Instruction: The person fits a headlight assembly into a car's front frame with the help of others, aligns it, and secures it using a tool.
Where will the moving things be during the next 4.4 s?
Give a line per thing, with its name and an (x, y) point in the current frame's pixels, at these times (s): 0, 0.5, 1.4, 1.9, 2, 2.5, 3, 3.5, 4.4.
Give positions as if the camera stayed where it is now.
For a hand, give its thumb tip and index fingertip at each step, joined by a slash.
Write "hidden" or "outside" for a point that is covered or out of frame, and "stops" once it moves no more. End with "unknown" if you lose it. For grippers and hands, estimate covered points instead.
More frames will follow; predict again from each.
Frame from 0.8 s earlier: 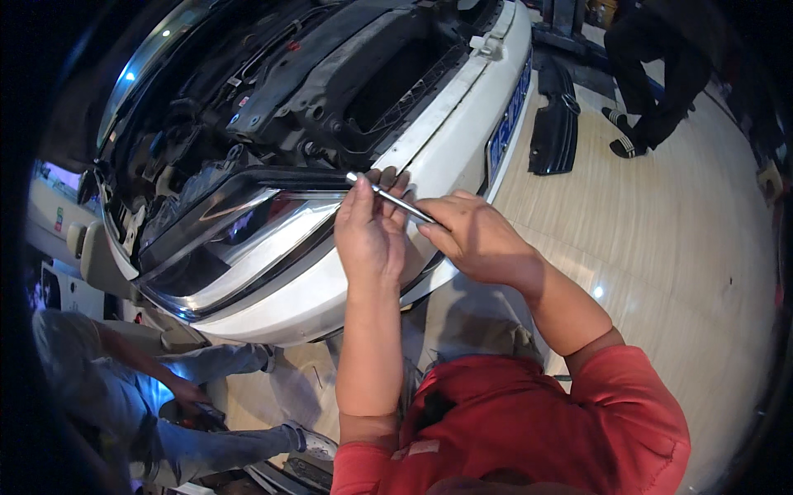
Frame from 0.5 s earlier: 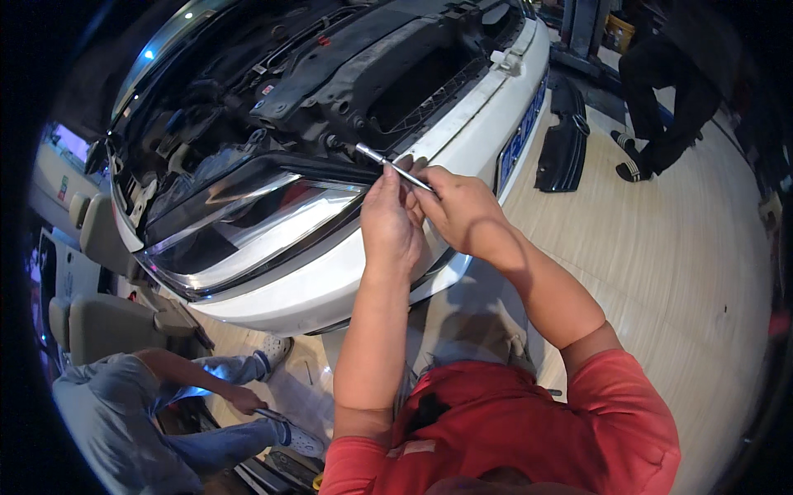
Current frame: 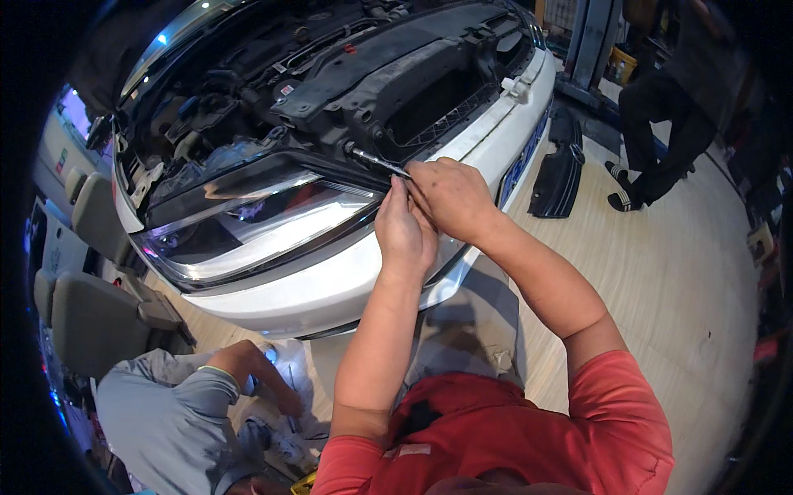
chrome ratchet wrench with socket extension: (396, 171) (394, 169) (396, 164) (400, 160) (405, 158) (408, 161) (399, 161) (398, 162) (312, 50)
left hand: (394, 178)/(414, 167) (395, 177)/(417, 167) (406, 166)/(422, 182) (430, 202)/(426, 182) (410, 266)/(396, 237) (342, 296)/(285, 296) (327, 299)/(278, 291) (322, 298)/(275, 292) (339, 356)/(301, 346)
right hand: (412, 185)/(420, 180) (409, 176)/(409, 173) (417, 163)/(414, 184) (440, 186)/(436, 168) (444, 182)/(437, 165) (428, 181)/(424, 185) (413, 176)/(415, 174) (410, 174)/(411, 181) (329, 47)/(327, 42)

